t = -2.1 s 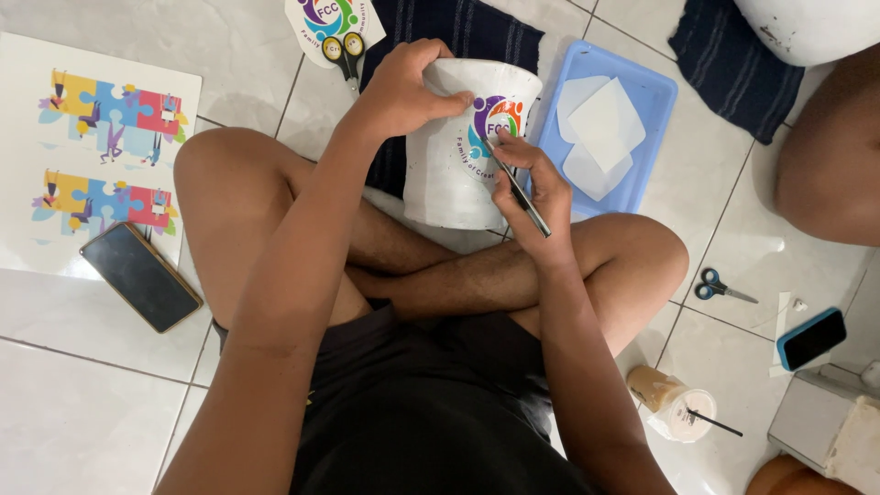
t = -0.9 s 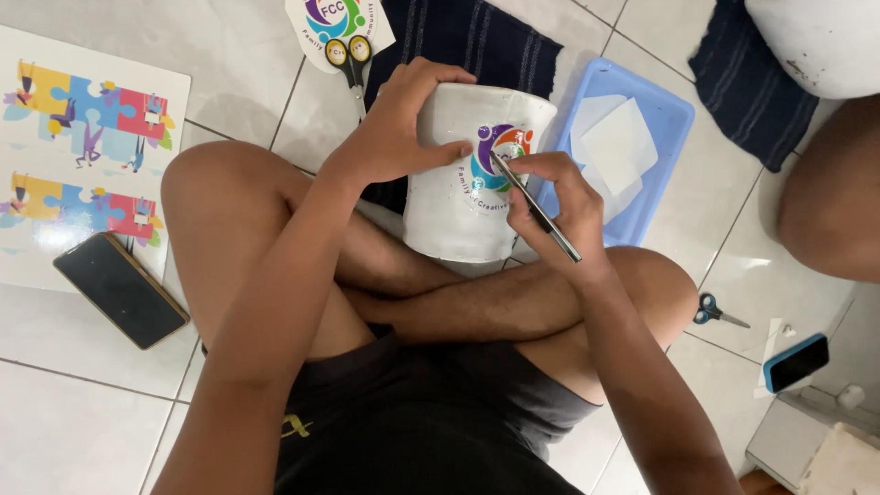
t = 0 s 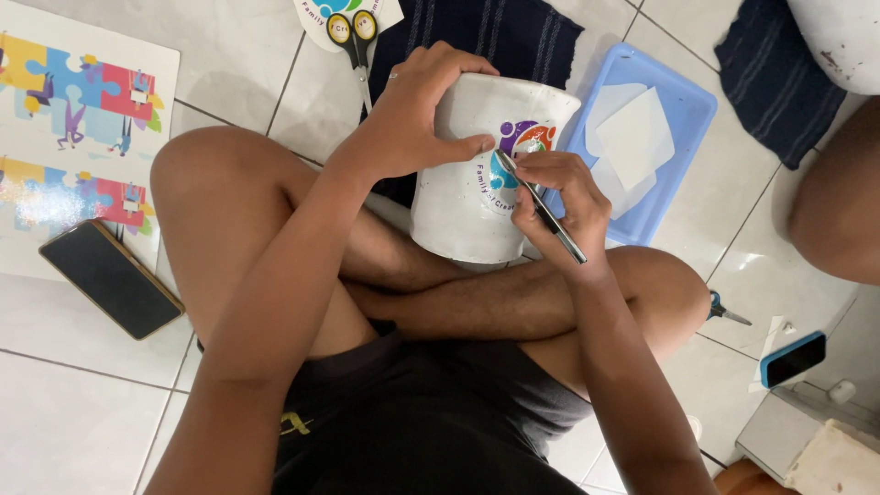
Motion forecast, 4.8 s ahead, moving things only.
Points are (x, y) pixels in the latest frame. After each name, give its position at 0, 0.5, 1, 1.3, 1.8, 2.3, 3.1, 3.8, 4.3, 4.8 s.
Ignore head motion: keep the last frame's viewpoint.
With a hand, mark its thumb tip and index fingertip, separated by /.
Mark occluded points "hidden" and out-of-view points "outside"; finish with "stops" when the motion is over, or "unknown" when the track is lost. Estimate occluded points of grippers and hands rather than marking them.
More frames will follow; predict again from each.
silver craft knife: (542, 208) (532, 219) (521, 227) (526, 229) (532, 229) (540, 224) (547, 227) stops
right hand: (518, 183)/(522, 176) (511, 192)/(516, 180) (505, 193)/(505, 187) (505, 198)/(507, 193) (513, 204)/(511, 199) (518, 202)/(520, 196) (526, 207)/(525, 202) (528, 208)/(527, 205) (531, 207)/(529, 197) (526, 201)/(525, 194)

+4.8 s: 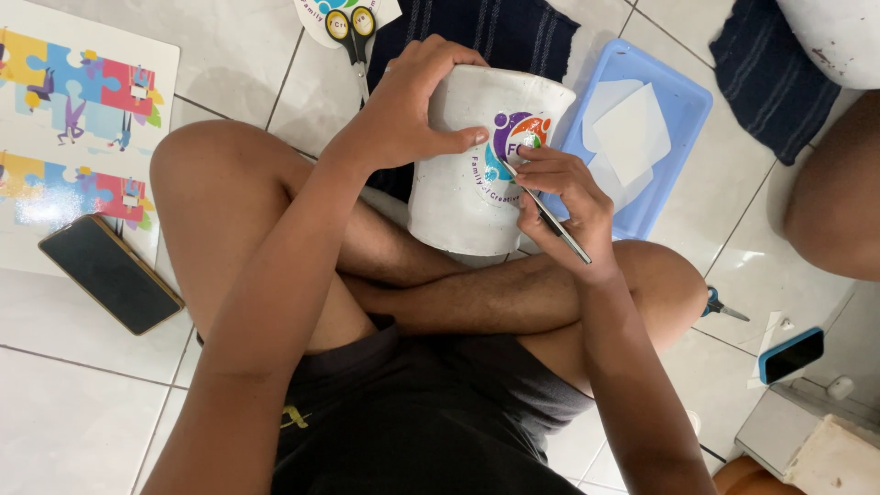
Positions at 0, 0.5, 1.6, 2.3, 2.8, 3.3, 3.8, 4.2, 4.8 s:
white pot with colorful logo: (483, 161) (482, 160) (486, 160) (499, 168) stops
silver craft knife: (545, 212) (540, 199) (571, 186) (606, 199) (604, 200) (597, 193) (604, 161) (621, 76) (602, 61)
left hand: (483, 135)/(485, 75) (484, 134)/(486, 74) (499, 130)/(488, 73) (517, 128)/(513, 87) (533, 127)/(511, 84) (543, 110)/(510, 88) (517, 127)/(510, 79) (514, 123)/(518, 64) (515, 125)/(520, 66)
right hand: (523, 191)/(522, 183) (516, 179)/(514, 170) (551, 164)/(550, 151) (591, 173)/(594, 160) (592, 175)/(592, 160) (584, 169)/(597, 148) (582, 148)/(582, 131) (571, 85)/(585, 84) (552, 91)/(565, 88)

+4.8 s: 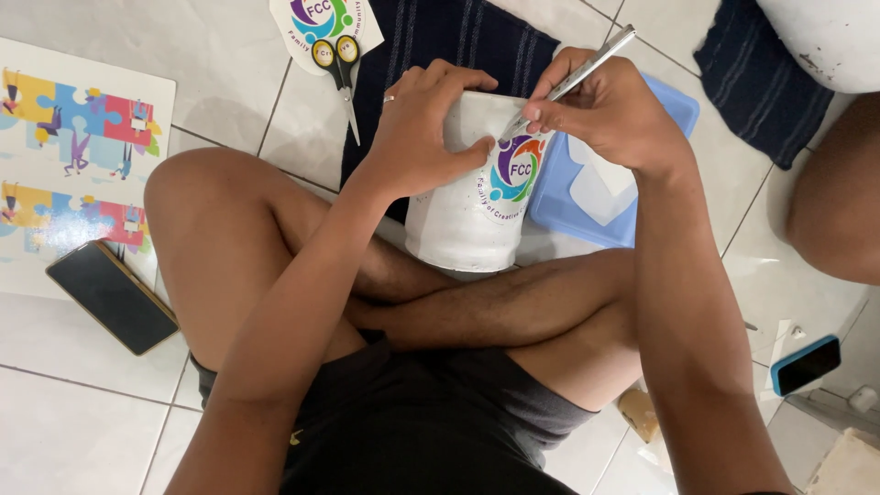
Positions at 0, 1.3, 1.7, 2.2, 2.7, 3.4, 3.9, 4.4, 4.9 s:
silver craft knife: (571, 80) (560, 253) (532, 249) (601, 221) (518, 236) (520, 236) (510, 239) (503, 245) (503, 254)
left hand: (491, 144)/(493, 87) (505, 160)/(504, 97) (488, 163)/(488, 98) (505, 163)/(504, 92) (496, 161)/(492, 93) (497, 166)/(496, 96) (504, 164)/(498, 99) (502, 164)/(493, 98) (491, 163)/(481, 99)
right hand: (524, 110)/(537, 106) (549, 239)/(549, 224) (522, 236)/(529, 208) (606, 201)/(586, 194) (510, 229)/(525, 198) (510, 225)/(519, 201) (504, 226)/(512, 208) (494, 232)/(502, 213) (494, 243)/(494, 222)

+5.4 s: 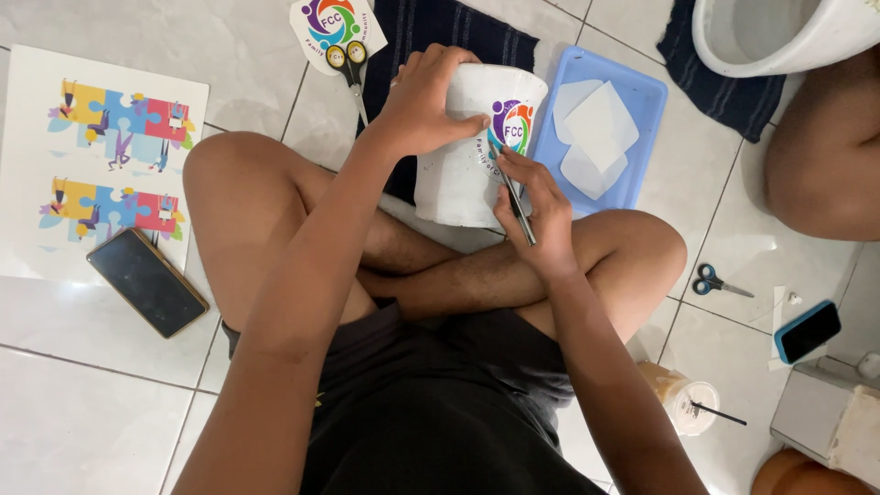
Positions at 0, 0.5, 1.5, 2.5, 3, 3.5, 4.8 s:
silver craft knife: (514, 195) (523, 186) (522, 191) (510, 205) (501, 205) (500, 206) (493, 211)
left hand: (486, 121)/(475, 68) (482, 122)/(470, 69) (479, 123)/(468, 69) (503, 151)/(497, 57) (503, 152)/(495, 48) (500, 150)/(494, 54) (481, 148)/(472, 66)

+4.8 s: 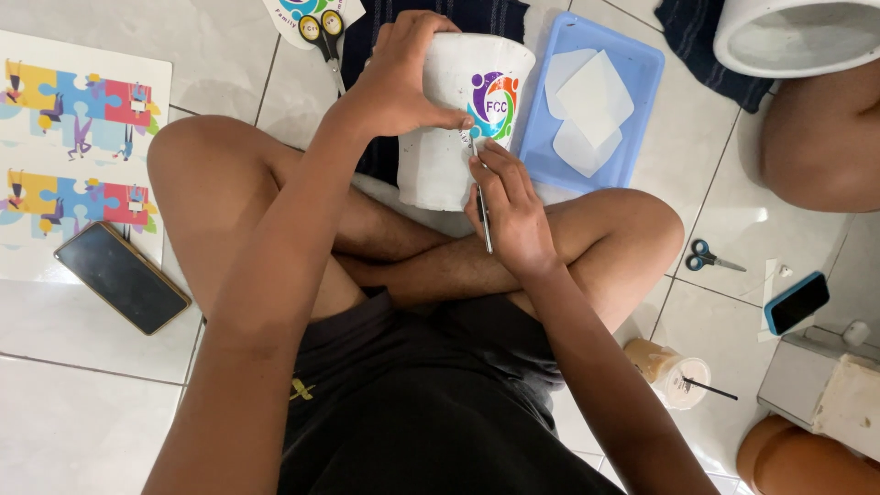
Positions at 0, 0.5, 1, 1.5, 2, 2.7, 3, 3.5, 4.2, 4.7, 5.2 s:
silver craft knife: (481, 197) (480, 198) (482, 196) (485, 193) (490, 190) (553, 158) (566, 147) (544, 148) (531, 149) (531, 147) (533, 137)
left hand: (467, 128)/(455, 38) (462, 127)/(446, 35) (458, 125)/(442, 34) (456, 125)/(439, 34) (455, 126)/(437, 35) (441, 102)/outside (491, 121)/(431, 1) (480, 129)/(431, 8) (460, 129)/(424, 6) stops
right hand: (474, 181)/(472, 162) (474, 183)/(466, 163) (472, 184)/(466, 162) (472, 188)/(464, 164) (480, 187)/(468, 165) (528, 149)/(523, 139) (543, 130)/(541, 123) (517, 135)/(521, 134) (498, 142)/(504, 141) (497, 142)/(503, 139) (502, 134)/(503, 133)

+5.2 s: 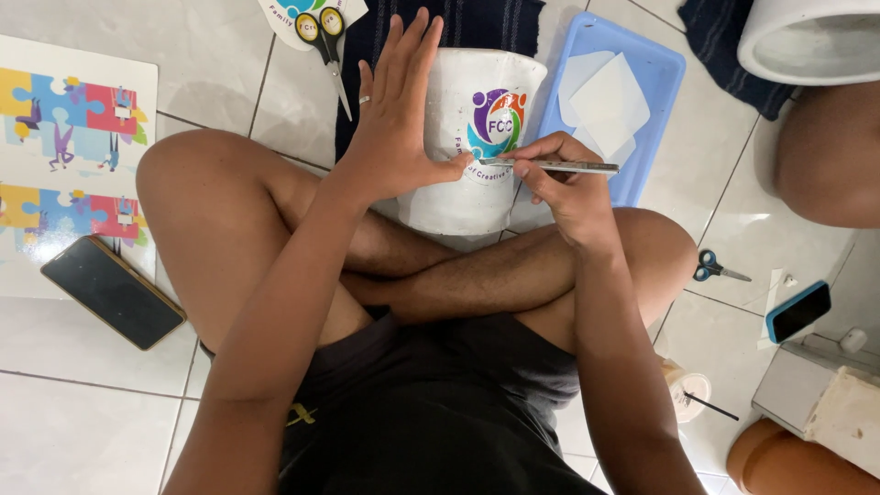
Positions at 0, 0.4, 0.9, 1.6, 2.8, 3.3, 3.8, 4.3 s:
white pot with colorful logo: (465, 140) (465, 140) (464, 142) (463, 141) (465, 141) (467, 143) (475, 149) (445, 139)
left hand: (475, 158)/(436, 25) (475, 158)/(437, 26) (473, 157)/(437, 27) (468, 157)/(432, 29) (464, 155)/(432, 35) (460, 155)/(434, 35) (453, 142)/(436, 39) (420, 101)/(410, 41)

